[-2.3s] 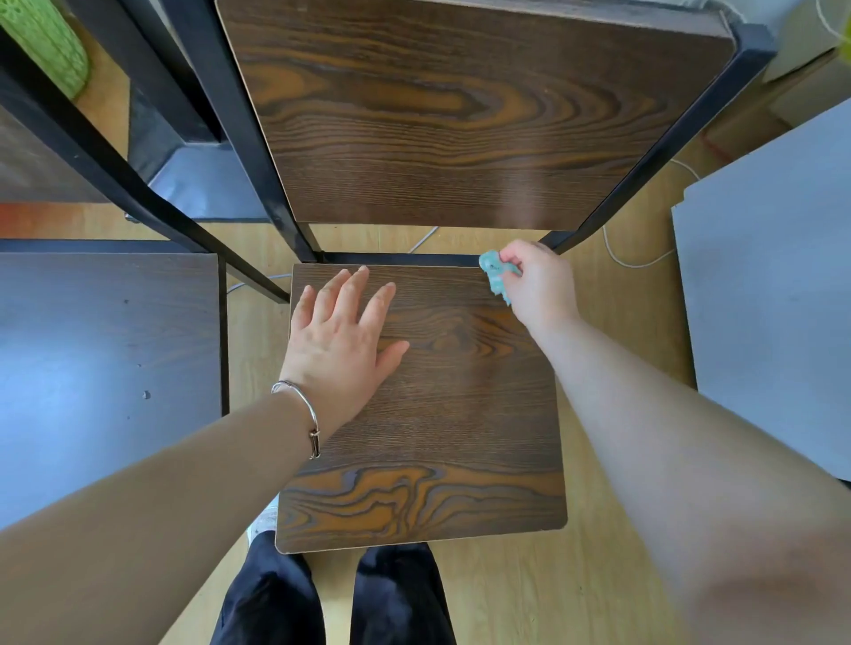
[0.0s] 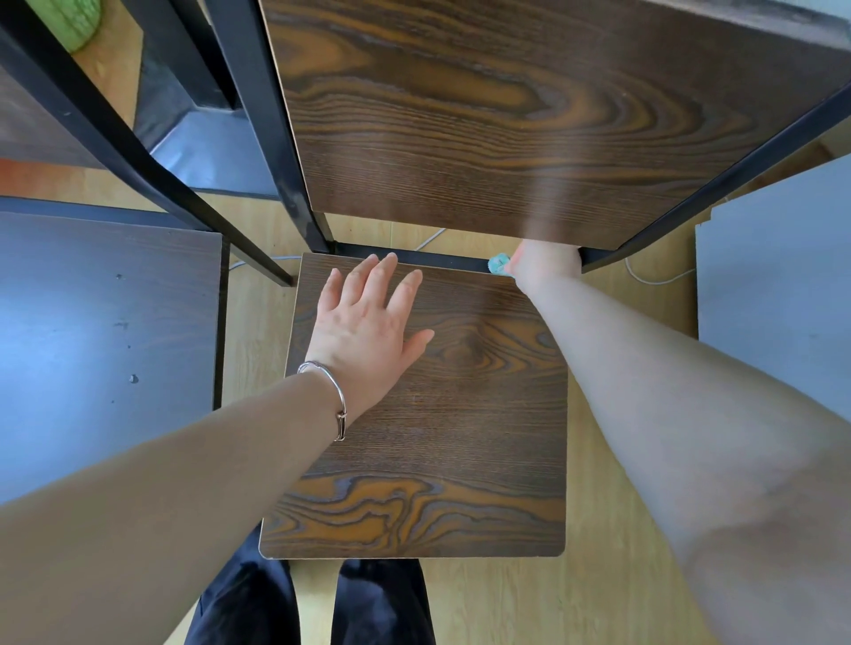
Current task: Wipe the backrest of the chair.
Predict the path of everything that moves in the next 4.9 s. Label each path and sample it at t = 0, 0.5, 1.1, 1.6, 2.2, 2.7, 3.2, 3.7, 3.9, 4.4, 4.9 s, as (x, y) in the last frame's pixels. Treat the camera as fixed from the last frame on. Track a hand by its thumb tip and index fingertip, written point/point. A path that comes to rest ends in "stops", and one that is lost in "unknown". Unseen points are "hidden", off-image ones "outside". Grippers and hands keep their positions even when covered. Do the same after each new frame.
green and white striped cloth: (500, 265) (387, 251) (413, 254) (503, 263) (373, 248) (383, 251) (461, 258) (367, 249) (341, 243) (368, 327) (356, 282)
left hand: (428, 325)/(412, 265) (366, 333)/(346, 275) (362, 353)/(347, 289) (397, 361)/(383, 297) (353, 375)/(338, 312) (374, 338)/(358, 277) (410, 322)/(393, 267) (362, 330)/(344, 279) (347, 335)/(329, 286) (341, 357)/(323, 305) (301, 370)/(281, 319)
right hand: (511, 265)/(532, 261) (394, 247)/(401, 252) (432, 251)/(429, 266) (515, 262)/(520, 267) (378, 249)/(387, 241) (389, 249)/(391, 244) (471, 256)/(468, 253) (376, 245)/(377, 238) (349, 241)/(351, 240) (379, 333)/(383, 335) (362, 287)/(362, 271)

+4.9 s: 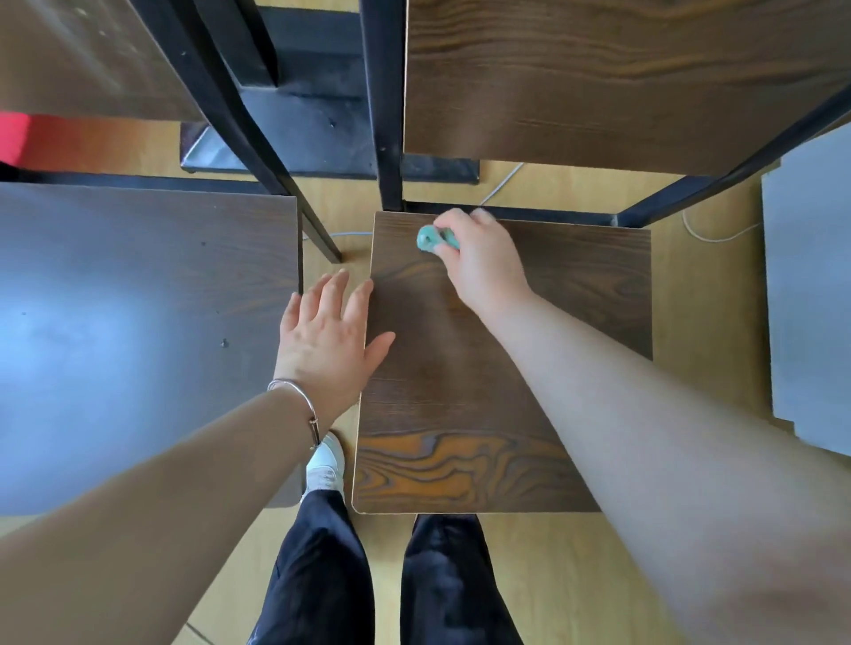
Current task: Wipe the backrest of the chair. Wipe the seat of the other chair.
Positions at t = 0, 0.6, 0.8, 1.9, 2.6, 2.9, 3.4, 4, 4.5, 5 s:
green and white striped cloth: (432, 238) (403, 349) (405, 405) (412, 455) (432, 487) (313, 523) (140, 417) (79, 373) (13, 378) outside
left hand: (387, 328)/(362, 279) (377, 345)/(352, 289) (384, 362)/(362, 304) (364, 442)/(359, 385) (311, 492)/(313, 430) (207, 514)/(210, 447) (44, 465)/(26, 397) outside outside outside
right hand: (439, 243)/(438, 227) (421, 362)/(414, 345) (421, 418)/(415, 398) (427, 472)/(420, 445) (443, 508)/(440, 478) (322, 521)/(319, 510) (145, 425)/(156, 402) (93, 338)/(104, 350) (55, 330)/(61, 352) (29, 365)/(61, 359)

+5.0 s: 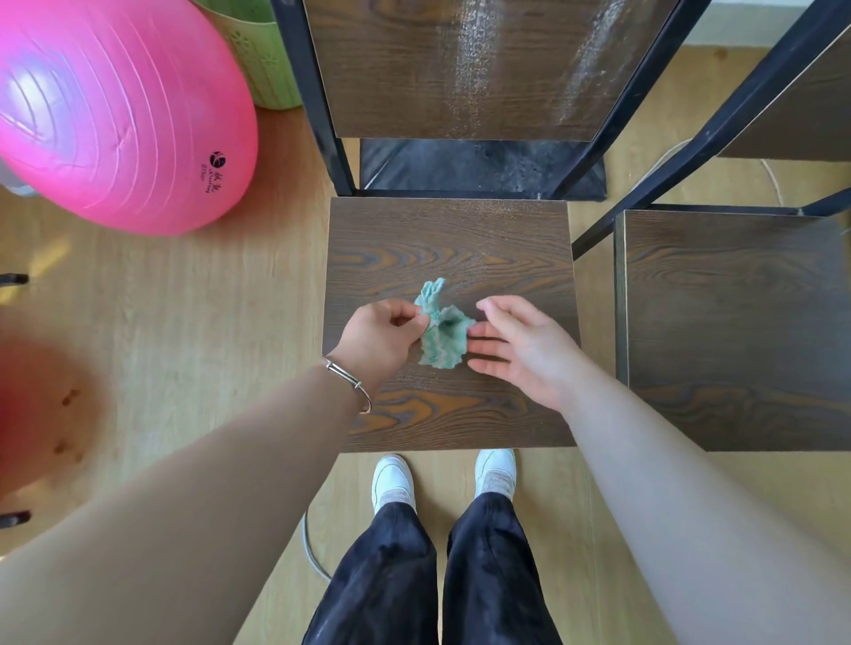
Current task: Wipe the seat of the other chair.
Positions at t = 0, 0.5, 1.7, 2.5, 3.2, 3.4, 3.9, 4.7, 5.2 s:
green and white striped cloth: (443, 328) (444, 338) (453, 355) (464, 317) (469, 336) (469, 365) (478, 351) (483, 263) (479, 337)
left hand: (426, 317)/(430, 320) (434, 330)/(431, 328) (391, 351)/(396, 355) (390, 304)/(388, 303) (406, 382)/(410, 374) (404, 415)/(406, 410) (412, 377)/(406, 378) (393, 263)/(390, 271) (397, 308)/(392, 315)
right hand: (480, 310)/(474, 311) (469, 329)/(464, 331) (530, 351)/(530, 358) (524, 264)/(519, 263) (544, 366)/(542, 363) (537, 402)/(534, 398) (564, 358)/(562, 351) (577, 251)/(573, 239) (553, 295)/(546, 287)

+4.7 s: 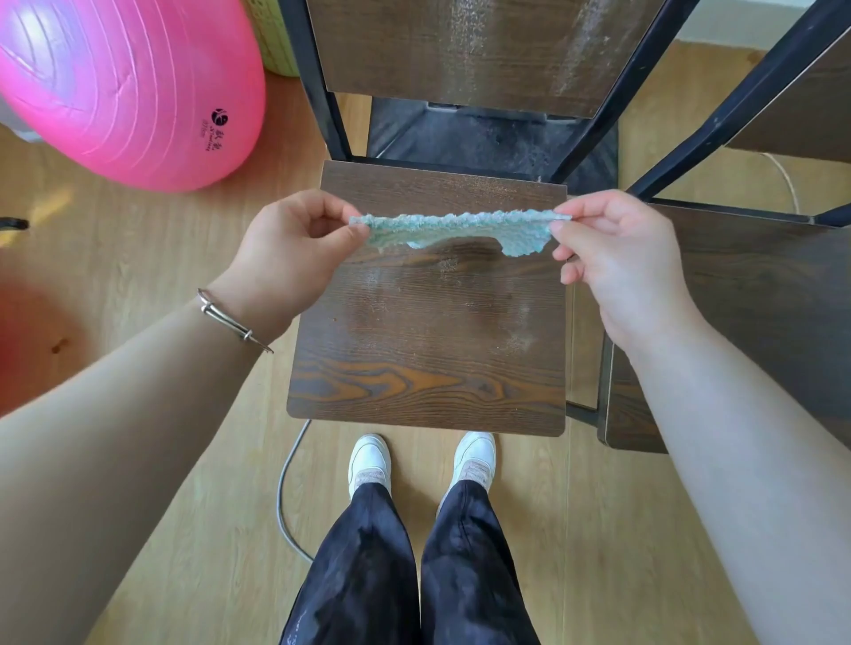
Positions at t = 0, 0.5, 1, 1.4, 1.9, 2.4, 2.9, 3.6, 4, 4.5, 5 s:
green and white striped cloth: (459, 229) (452, 309) (453, 309) (454, 330) (455, 262) (449, 316) (451, 319) (473, 223) (455, 325) (451, 339) (446, 338)
left hand: (365, 220)/(360, 227) (371, 271)/(364, 277) (387, 274)/(384, 274) (391, 341)/(388, 340) (383, 224)/(379, 228) (383, 359)/(387, 357) (384, 351)/(387, 349) (387, 197)/(388, 203) (387, 361)/(386, 364) (381, 318)/(383, 318) (390, 347)/(381, 314)
right hand: (559, 226)/(556, 212) (534, 273)/(527, 264) (517, 268)/(512, 261) (524, 330)/(518, 324) (529, 221)/(526, 213) (514, 342)/(508, 339) (517, 347)/(511, 345) (561, 208)/(555, 195) (535, 364)/(530, 358) (520, 302)/(519, 296) (502, 348)/(511, 357)

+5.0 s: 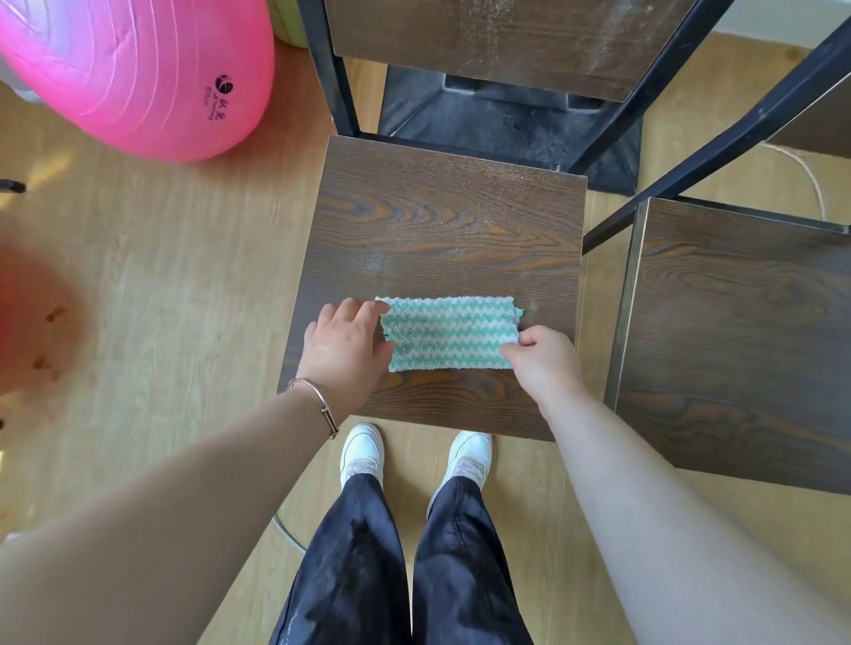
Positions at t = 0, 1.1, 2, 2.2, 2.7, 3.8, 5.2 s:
green and white striped cloth: (448, 332) (380, 267) (305, 277) (300, 360) (371, 161) (340, 359) (388, 385)
left hand: (387, 338)/(380, 303) (306, 308)/(291, 278) (248, 286)/(231, 237) (242, 288)/(223, 234) (267, 258)/(243, 212) (289, 262)/(269, 216) (332, 288)/(315, 242)
right hand: (507, 347)/(515, 356) (389, 275)/(381, 258) (294, 290)/(312, 292) (320, 377)/(297, 355) (371, 160)/(385, 168) (365, 370)/(337, 352) (398, 399)/(386, 396)

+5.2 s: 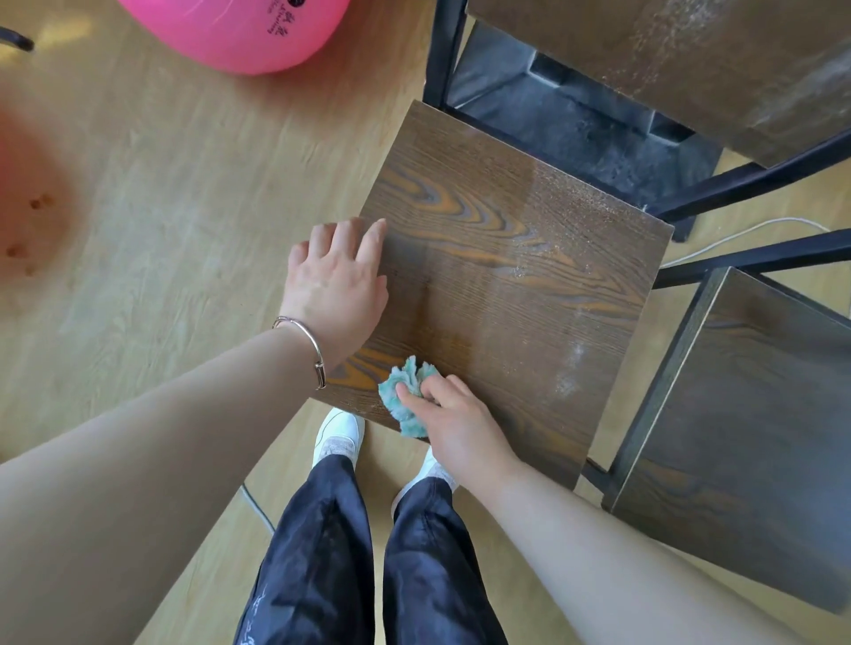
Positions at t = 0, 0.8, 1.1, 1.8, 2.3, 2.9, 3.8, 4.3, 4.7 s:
green and white striped cloth: (407, 394) (571, 185) (512, 213) (624, 217) (537, 273) (603, 225) (393, 265) (571, 252) (618, 243)
left hand: (378, 279)/(373, 222) (434, 250)/(422, 199) (438, 261)/(426, 211) (471, 256)/(460, 207) (479, 249)/(467, 201) (421, 258)/(412, 209) (344, 273)/(328, 222) (429, 284)/(424, 231) (526, 267)/(525, 215)
right hand: (414, 412)/(402, 405) (565, 188)/(574, 184) (515, 215)/(520, 233) (635, 212)/(629, 222) (540, 284)/(533, 282) (614, 222)/(608, 219) (377, 278)/(414, 294) (579, 256)/(572, 247) (621, 235)/(622, 251)

